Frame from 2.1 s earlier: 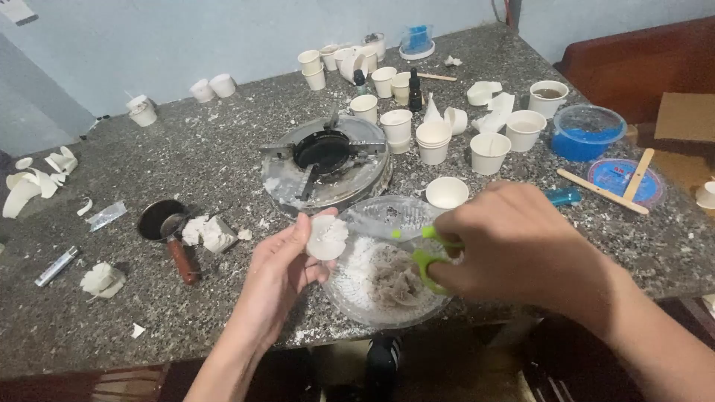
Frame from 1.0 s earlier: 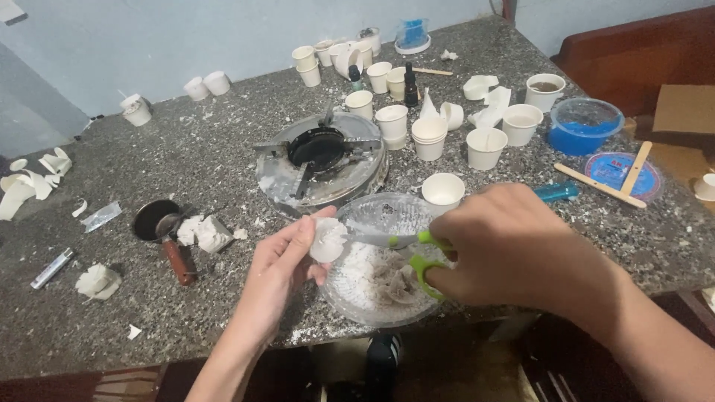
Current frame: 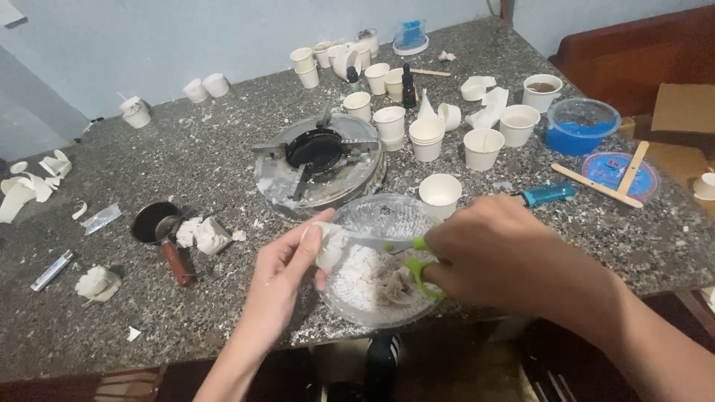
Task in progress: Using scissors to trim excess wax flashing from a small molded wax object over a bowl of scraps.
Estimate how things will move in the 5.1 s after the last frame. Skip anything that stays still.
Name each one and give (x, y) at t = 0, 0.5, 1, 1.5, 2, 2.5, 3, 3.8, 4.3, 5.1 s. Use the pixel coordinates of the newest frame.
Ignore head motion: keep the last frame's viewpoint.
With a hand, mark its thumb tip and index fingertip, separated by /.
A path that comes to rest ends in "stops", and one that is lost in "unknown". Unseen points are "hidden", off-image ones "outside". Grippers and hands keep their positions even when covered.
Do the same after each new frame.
small white molded wax piece: (331, 245) (316, 239) (316, 236) (322, 237) (321, 238) (322, 235) (338, 243) (326, 226) stops
green-handled scissors: (402, 250) (404, 238) (402, 229) (393, 243) (401, 231) (399, 240) (412, 223) (399, 238) (401, 236) (394, 233)
left hand: (319, 239)/(338, 214) (290, 225)/(326, 214) (298, 230)/(322, 208) (301, 229)/(328, 206) (302, 231)/(331, 212) (302, 225)/(329, 205) (323, 238)/(343, 213) (313, 232)/(323, 195) stops
right hand: (431, 268)/(471, 280) (432, 256)/(481, 264) (420, 243)/(469, 263) (415, 268)/(460, 258) (424, 241)/(467, 269) (417, 269)/(472, 265) (426, 243)/(474, 268) (422, 267)/(474, 268) (426, 251)/(476, 264) (414, 263)/(458, 247)

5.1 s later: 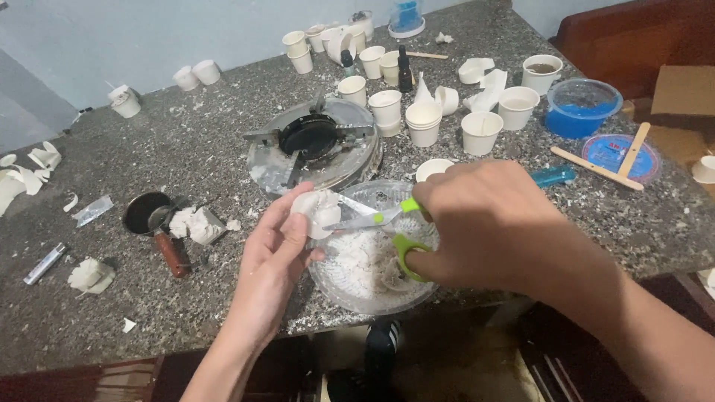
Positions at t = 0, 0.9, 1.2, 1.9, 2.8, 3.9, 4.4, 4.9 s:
small white molded wax piece: (316, 212) (322, 218) (319, 216) (317, 217) (316, 216) (315, 228) (305, 223) (308, 214)
green-handled scissors: (391, 221) (389, 218) (384, 220) (381, 220) (382, 212) (389, 226) (401, 216) (397, 204)
left hand: (306, 220)/(314, 187) (318, 224)/(320, 188) (313, 222)/(317, 182) (316, 228)/(320, 189) (315, 229)/(314, 191) (307, 233)/(317, 201) (292, 226)/(309, 196) (310, 227)/(307, 190)
right hand: (411, 251)/(456, 234) (409, 242)/(451, 235) (402, 254)/(440, 229) (404, 240)/(444, 240) (397, 247)/(437, 230) (412, 243)/(469, 247) (438, 231)/(486, 225) (415, 228)/(468, 231)

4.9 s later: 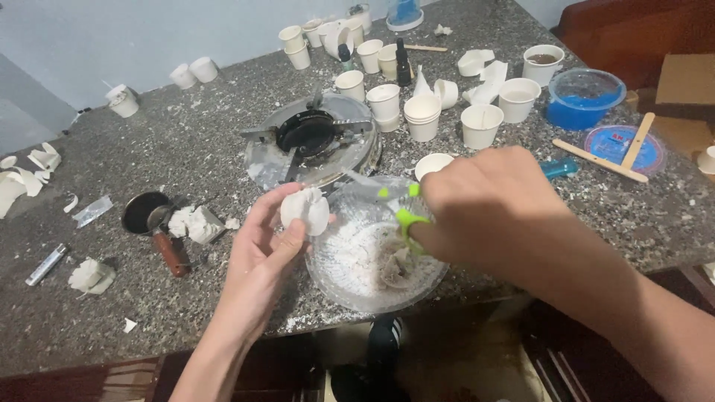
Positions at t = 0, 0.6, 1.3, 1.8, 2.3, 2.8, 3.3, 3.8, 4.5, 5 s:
small white molded wax piece: (305, 211) (313, 210) (307, 209) (323, 222) (318, 225) (310, 209) (329, 210) (334, 209) (328, 195) (330, 206)
green-handled scissors: (395, 200) (379, 211) (382, 235) (386, 243) (382, 246) (381, 238) (393, 234) (397, 234) (409, 226) (399, 230)
left hand: (307, 225)/(304, 187) (301, 217)/(312, 184) (296, 219)/(304, 181) (316, 232)/(329, 197) (311, 237)/(323, 198) (306, 216)/(312, 184) (326, 219)/(331, 183) (327, 218)/(336, 183) (321, 209)/(318, 170) (323, 217)/(328, 173)
right hand: (414, 224)/(467, 227) (393, 235)/(451, 231) (415, 259)/(468, 255) (414, 273)/(472, 254) (409, 264)/(460, 255) (451, 260)/(464, 252) (427, 257)/(477, 249) (439, 253)/(487, 250) (443, 239)/(492, 251) (425, 252)/(474, 240)

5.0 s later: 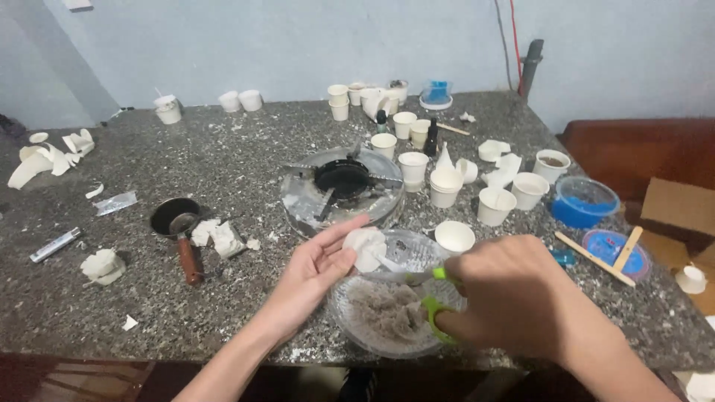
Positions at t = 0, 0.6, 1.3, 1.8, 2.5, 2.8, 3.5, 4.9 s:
small white molded wax piece: (365, 248) (365, 255) (348, 245) (356, 253) (368, 257) (353, 236) (360, 238) (352, 237)
green-handled scissors: (420, 283) (422, 285) (429, 299) (422, 280) (422, 290) (415, 284) (422, 276) (407, 279)
left hand: (360, 256)/(368, 218) (364, 271)/(380, 236) (343, 256)/(353, 224) (355, 261)/(362, 230) (368, 267)/(376, 235) (354, 240)/(356, 214) (358, 246)/(359, 215) (350, 258)/(361, 214)
right hand: (440, 307)/(488, 305) (442, 308)/(469, 313) (455, 327)/(469, 332) (440, 304)/(471, 313) (439, 311)/(479, 305) (423, 305)/(471, 319) (434, 298)/(485, 309) (418, 278)/(424, 342)

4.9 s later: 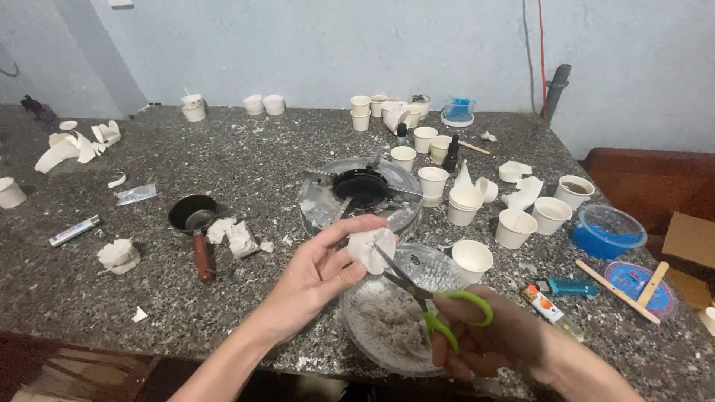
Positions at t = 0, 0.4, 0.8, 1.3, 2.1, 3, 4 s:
small white molded wax piece: (372, 249) (366, 244) (369, 235) (363, 225) (364, 229) (369, 232) (355, 224)
left hand: (370, 271)/(382, 226) (374, 255)/(386, 211) (359, 236)/(373, 193) (356, 227)/(370, 186) (355, 229)/(375, 189) (356, 230)/(381, 194) (329, 211)/(364, 191)
right hand: (434, 296)/(436, 364) (419, 298)/(429, 354) (417, 296)/(426, 346) (410, 320)/(435, 357) (421, 305)/(441, 359) (423, 296)/(459, 356) (422, 326)/(450, 377)

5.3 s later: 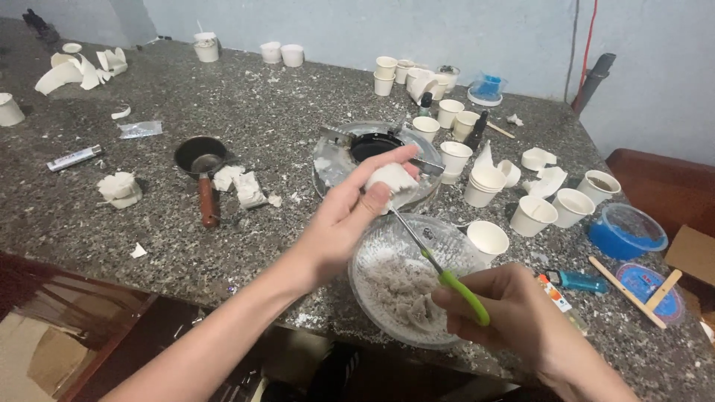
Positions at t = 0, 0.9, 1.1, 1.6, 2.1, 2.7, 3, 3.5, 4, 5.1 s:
small white molded wax piece: (392, 185) (389, 202) (386, 201) (373, 192) (372, 196) (386, 203) (388, 208) (385, 212) (376, 207) (382, 227)
green-handled scissors: (435, 265) (448, 261) (443, 279) (449, 265) (457, 237) (439, 253) (442, 257) (446, 262) (473, 238) (446, 270)
left hand: (386, 181)/(414, 152) (384, 189)/(405, 163) (375, 183)/(396, 165) (343, 165)/(382, 169) (348, 172)/(389, 173) (379, 189)/(404, 185) (388, 197)/(405, 197) (386, 192)/(399, 204) (366, 183)/(386, 191) (380, 200)/(389, 218)
right hand: (429, 294)/(452, 330) (441, 289)/(464, 333) (429, 310)/(511, 336) (440, 304)/(454, 345) (462, 277)/(445, 280) (434, 287)/(485, 315) (448, 295)/(501, 318) (456, 297)/(503, 324) (480, 273)/(473, 280) (465, 301)/(519, 325)

